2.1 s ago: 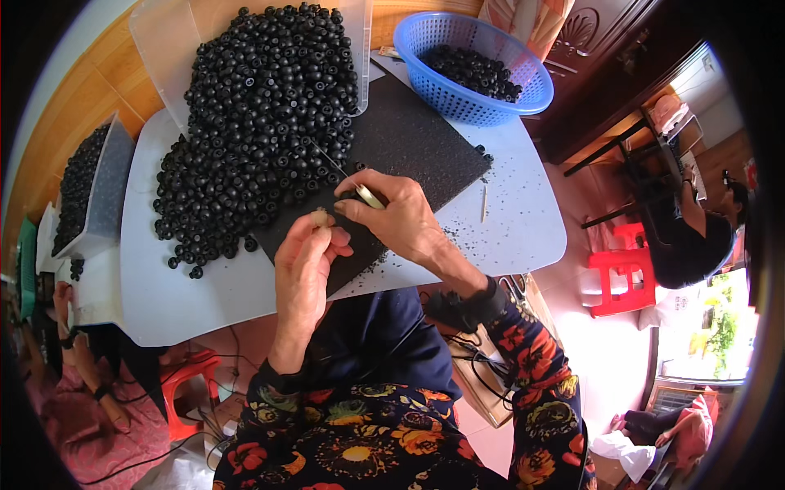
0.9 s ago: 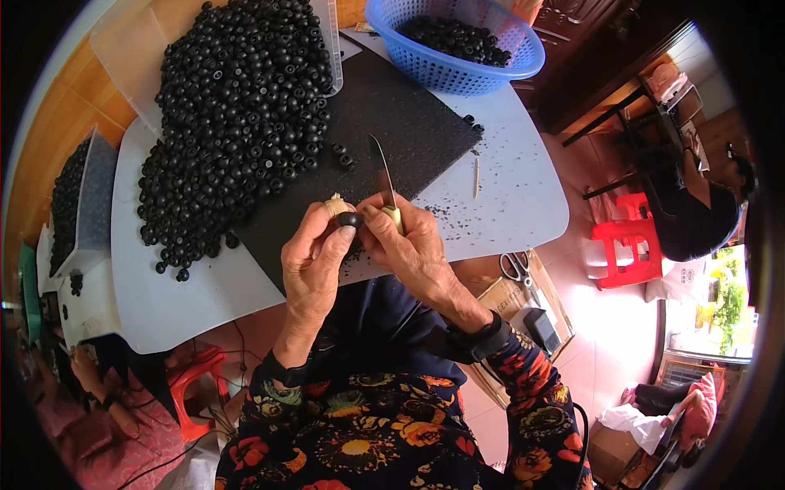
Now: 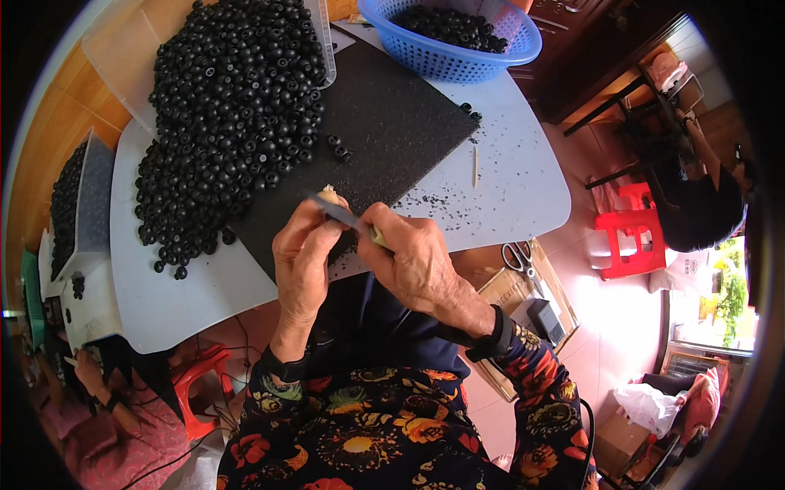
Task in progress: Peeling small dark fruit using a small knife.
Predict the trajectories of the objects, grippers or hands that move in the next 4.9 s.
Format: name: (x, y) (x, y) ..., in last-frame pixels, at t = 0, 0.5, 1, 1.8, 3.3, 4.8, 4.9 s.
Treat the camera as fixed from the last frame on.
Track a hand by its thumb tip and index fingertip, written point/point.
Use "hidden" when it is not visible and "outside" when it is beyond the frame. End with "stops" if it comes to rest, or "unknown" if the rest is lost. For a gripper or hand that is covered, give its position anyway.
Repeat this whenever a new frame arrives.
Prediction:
small knife with pale green handle: (362, 228) (382, 199) (361, 233) (360, 232) (457, 56) (392, 191) (391, 191)
small dark round fruit: (342, 153) (342, 153) (342, 153) (342, 153) (342, 153) (343, 208) (341, 208)
left hand: (330, 218)/(341, 211) (346, 220)/(347, 200) (331, 223)/(335, 198) (329, 230)/(341, 211) (318, 217)/(317, 192) (336, 217)/(338, 195) (332, 218)/(334, 197)
right hand: (365, 240)/(376, 233) (358, 213)/(362, 209) (362, 247)/(380, 236) (366, 238)/(382, 231) (420, 73)/(419, 75) (354, 214)/(356, 205) (353, 214)/(355, 205)

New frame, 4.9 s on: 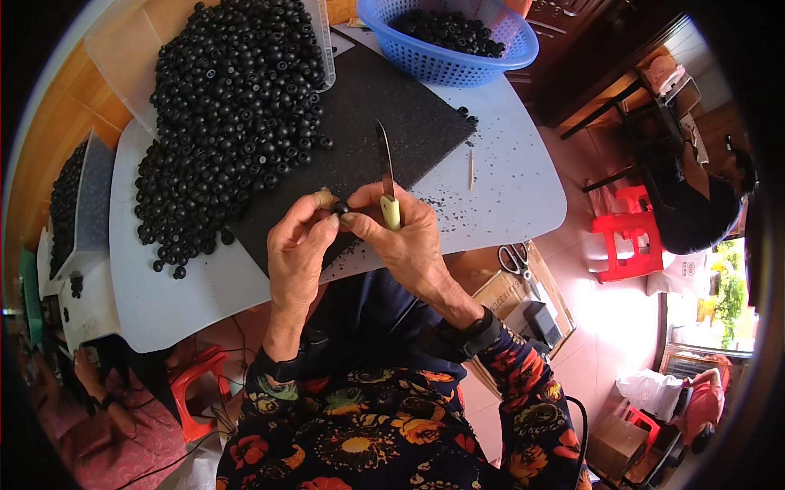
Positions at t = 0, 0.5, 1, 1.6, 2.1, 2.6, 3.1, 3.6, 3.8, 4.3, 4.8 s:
small knife with pale green handle: (389, 192) (386, 195) (362, 227) (356, 233) (354, 236) (402, 192) (382, 204) (434, 84) (443, 44) (331, 153) (376, 178)
small dark round fruit: (340, 209) (341, 217) (328, 217) (335, 217) (334, 219) (331, 231) (338, 229) hidden hidden hidden hidden
small dark round fruit: (326, 143) (326, 143) (326, 143) (326, 143) (326, 143) (326, 143) (326, 143) (326, 143) (326, 143) (329, 165) (330, 209)
left hand: (330, 219)/(333, 199) (343, 228)/(344, 203) (330, 224)/(332, 201) (333, 229)/(336, 208) (328, 232)/(333, 206) (332, 243)/(337, 224) (336, 241)/(338, 214) (331, 230)/(325, 200) (316, 220)/(312, 194) (317, 211)/(320, 193) (325, 217)/(337, 203)
right hand: (351, 215)/(353, 206) (351, 210)/(351, 216) (364, 235)/(376, 230) (361, 246)/(371, 233) (358, 246)/(367, 233) (376, 202)/(374, 210) (351, 221)/(351, 233) (394, 108)/(401, 115) (401, 61)/(419, 51) (340, 174)/(337, 154) (357, 207)/(345, 201)

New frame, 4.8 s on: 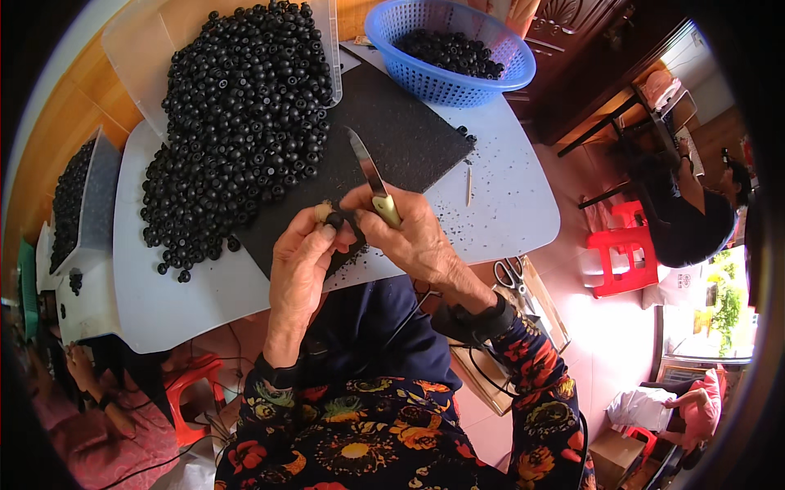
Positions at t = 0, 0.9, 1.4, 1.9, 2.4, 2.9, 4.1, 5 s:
small knife with pale green handle: (379, 192) (354, 246) (347, 248) (406, 200) (390, 211) (367, 242) (381, 225) (319, 159)
small dark round fruit: (335, 220) (329, 227) (329, 232) (342, 241) (344, 230) (341, 228) (350, 233) hidden
left hand: (329, 228)/(340, 215) (319, 237)/(329, 215) (318, 245)/(332, 220) (338, 252)/(346, 227) (339, 239)/(348, 220) (339, 237)/(347, 221) (345, 244)/(346, 229) (321, 231)/(322, 215)
right hand: (360, 220)/(348, 213) (356, 251)/(356, 234) (346, 252)/(352, 233) (379, 207)/(380, 218) (354, 224)/(361, 236) (364, 249)/(375, 241) (384, 239)/(399, 233) (326, 164)/(326, 148)

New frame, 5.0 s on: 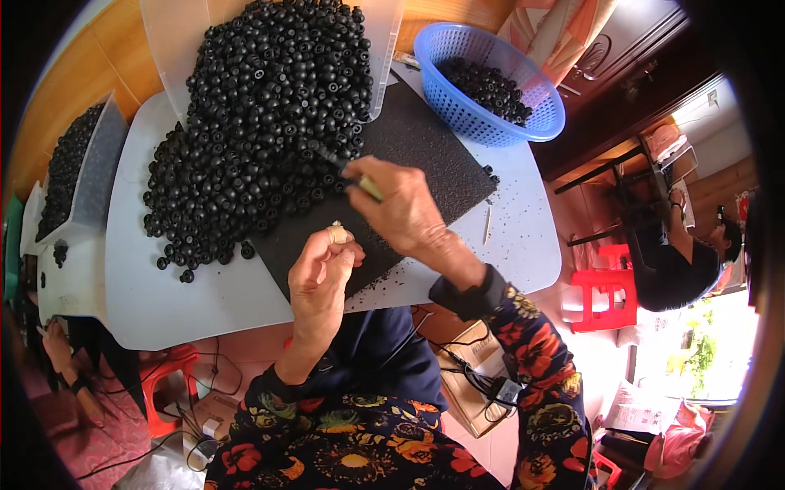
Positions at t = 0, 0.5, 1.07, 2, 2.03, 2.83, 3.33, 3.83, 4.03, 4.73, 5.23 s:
small knife with pale green handle: (355, 176) (367, 209) (424, 242) (391, 270) (392, 270) (425, 247) (416, 256) (410, 253) (414, 249) (514, 111) (344, 165)
small dark round fruit: hidden (355, 221) (374, 250) (377, 254) (378, 254) (374, 263) (380, 266) (378, 261) (376, 261) hidden hidden
left hand: (349, 252)/(351, 236) (347, 239)/(344, 221) (374, 258)/(376, 235) (373, 263)/(379, 245) (373, 263)/(379, 245) (373, 271)/(383, 256) (375, 273)/(384, 253) (376, 269)/(383, 253) (373, 268)/(380, 252) (367, 258)/(372, 240) (356, 249)/(366, 235)
right hand: (361, 183)/(363, 165) (362, 232)/(364, 206) (401, 253)/(392, 256) (389, 280)/(408, 275) (389, 280)/(408, 275) (407, 254)/(398, 260) (401, 263)/(388, 277) (395, 261)/(388, 277) (401, 260)/(392, 279) (507, 82)/(481, 113) (354, 177)/(361, 167)

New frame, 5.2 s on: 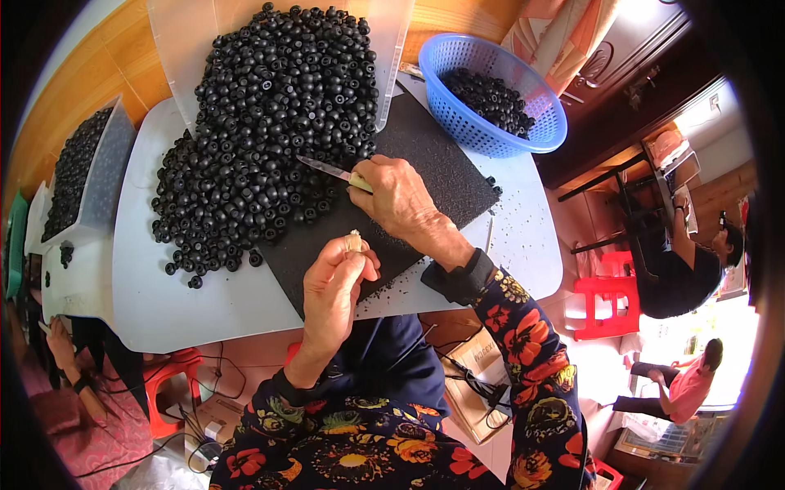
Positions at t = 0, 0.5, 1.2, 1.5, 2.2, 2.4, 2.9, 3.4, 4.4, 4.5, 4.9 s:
small knife with pale green handle: (348, 178) (398, 235) (417, 245) (389, 270) (385, 272) (386, 273) (420, 250) (391, 279) (417, 261) (415, 258) (417, 254)
small dark round fruit: hidden (372, 249) (373, 256) (371, 253) (372, 257) (373, 259) (377, 268) (376, 262) (381, 266) stops
left hand: (360, 259)/(369, 246) (360, 252)/(370, 237) (370, 263)/(377, 247) (363, 261)/(372, 245) (362, 267)/(373, 245) (362, 269)/(373, 248) (377, 277)/(384, 259) (371, 272)/(376, 251) (377, 272)/(382, 256) (382, 275)/(385, 257) (381, 277)/(388, 258)
right hand: (358, 189)/(365, 179) (377, 262)/(372, 246) (395, 253)/(393, 265) (390, 279)/(405, 275) (384, 281)/(401, 275) (385, 280)/(403, 277) (414, 262)/(423, 261) (387, 286)/(407, 286) (398, 267)/(404, 276) (391, 272)/(398, 274) (397, 264)/(393, 276)

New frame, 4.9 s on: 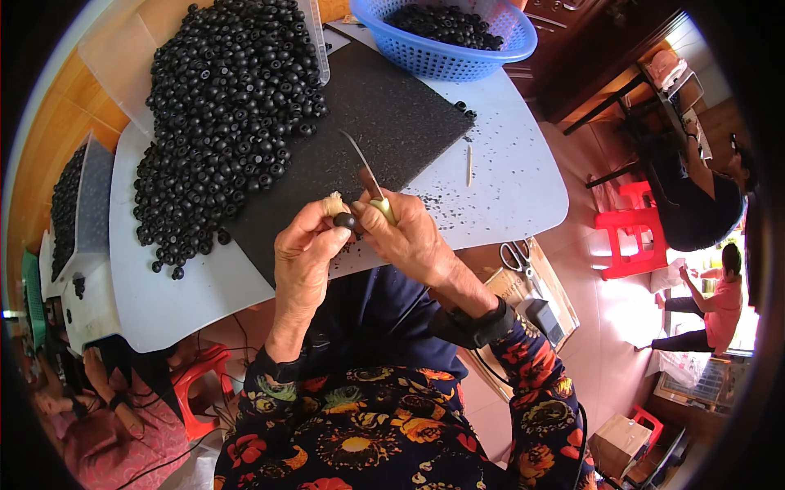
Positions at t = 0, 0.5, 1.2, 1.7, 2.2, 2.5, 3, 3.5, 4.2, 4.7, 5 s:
small knife with pale green handle: (378, 197) (356, 231) (379, 211) (376, 199) (408, 140) (446, 27) (319, 136) (353, 191) (380, 194) (374, 203) (356, 228)
small dark round fruit: (304, 129) (304, 129) (304, 129) (304, 129) (304, 129) (304, 129) (316, 151) (327, 200) (336, 211) stops
left hand: (342, 230)/(346, 208) (332, 224)/(333, 208) (334, 230)/(342, 208) (338, 235)/(349, 219) (342, 222)/(338, 190) (324, 213)/(331, 190) (307, 205)/(319, 187) (318, 205)/(325, 186) (335, 219)/(341, 202) (329, 222)/(338, 202) (322, 225)/(330, 198)
right hand: (355, 212)/(358, 227) (360, 241)/(372, 233) (358, 223)/(368, 238) (359, 212)/(354, 237) (378, 162)/(378, 170) (410, 35)/(425, 24) (323, 157)/(321, 140) (339, 212)/(328, 196) (349, 213)/(355, 216) (366, 214)/(373, 216) (351, 238)/(367, 224)

